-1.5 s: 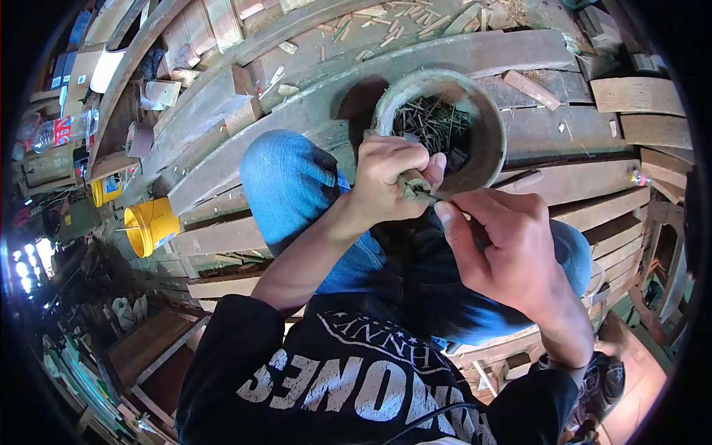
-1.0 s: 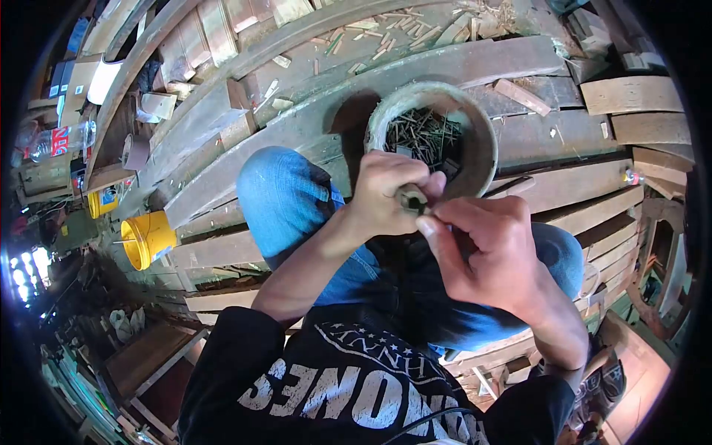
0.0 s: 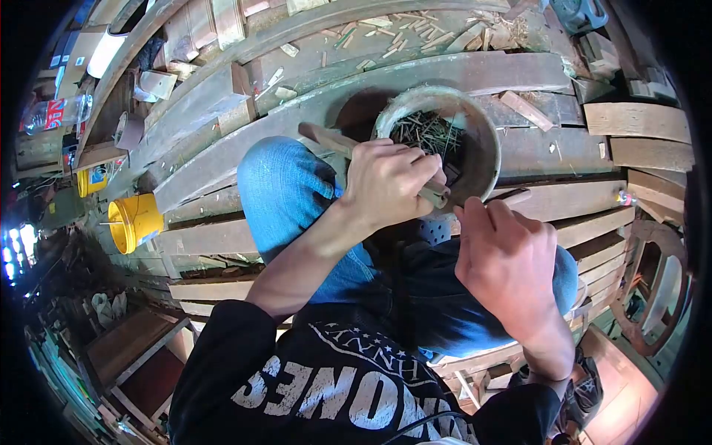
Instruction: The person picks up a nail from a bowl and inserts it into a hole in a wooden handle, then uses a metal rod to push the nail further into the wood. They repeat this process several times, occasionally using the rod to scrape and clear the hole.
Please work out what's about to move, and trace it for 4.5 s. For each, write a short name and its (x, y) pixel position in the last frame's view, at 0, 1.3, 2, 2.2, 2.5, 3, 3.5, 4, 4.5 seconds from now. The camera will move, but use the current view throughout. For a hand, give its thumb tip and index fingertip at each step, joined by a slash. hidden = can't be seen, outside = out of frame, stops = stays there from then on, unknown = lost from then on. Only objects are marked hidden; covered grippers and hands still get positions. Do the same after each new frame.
wooden handle: (373, 162) (410, 225) (418, 224) (418, 245) (412, 237) (409, 162) (402, 186) (423, 191) (430, 178)
thin metal rod: hidden (433, 239) (438, 234) hidden hidden hidden hidden (442, 195) (458, 182)
left hand: (435, 164)/(417, 181) (417, 243)/(406, 234) (418, 237)/(405, 230) (423, 274)/(410, 261) (425, 276)/(403, 254) (438, 161)/(409, 174) (432, 186)/(402, 194) (436, 186)/(429, 188) (443, 186)/(430, 190)
right hand: (467, 219)/(482, 226) (456, 248)/(461, 245) (470, 256)/(471, 246) (442, 280)/(453, 281) (432, 270)/(432, 228) (504, 188)/(529, 149) (453, 211)/(463, 213) (457, 205)/(468, 210) (470, 194)/(480, 187)

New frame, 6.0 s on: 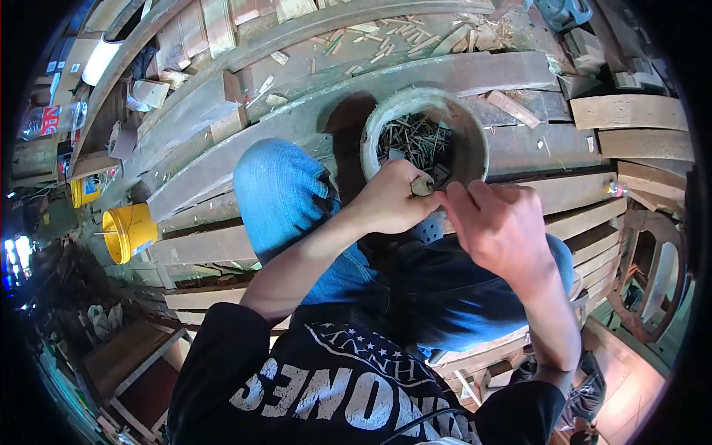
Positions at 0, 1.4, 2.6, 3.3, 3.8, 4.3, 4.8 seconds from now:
wooden handle: (421, 186) (409, 196) (418, 174) (423, 179) (417, 163) (428, 175) (423, 167)
thin metal rod: (434, 189) hidden (442, 174) (439, 164) (437, 157) (441, 159) (446, 161)
left hand: (433, 198)/(417, 206) (426, 238)/(407, 236) (440, 187)/(423, 195) (438, 185)/(420, 197) (430, 171)/(416, 177) (439, 186)/(419, 190) (434, 188)/(427, 194)
right hand: (461, 203)/(470, 203) (446, 197)/(459, 192) (455, 179)/(472, 189) (535, 109)/(530, 117) (448, 165)/(475, 182) (518, 82)/(520, 99) (458, 171)/(478, 179)

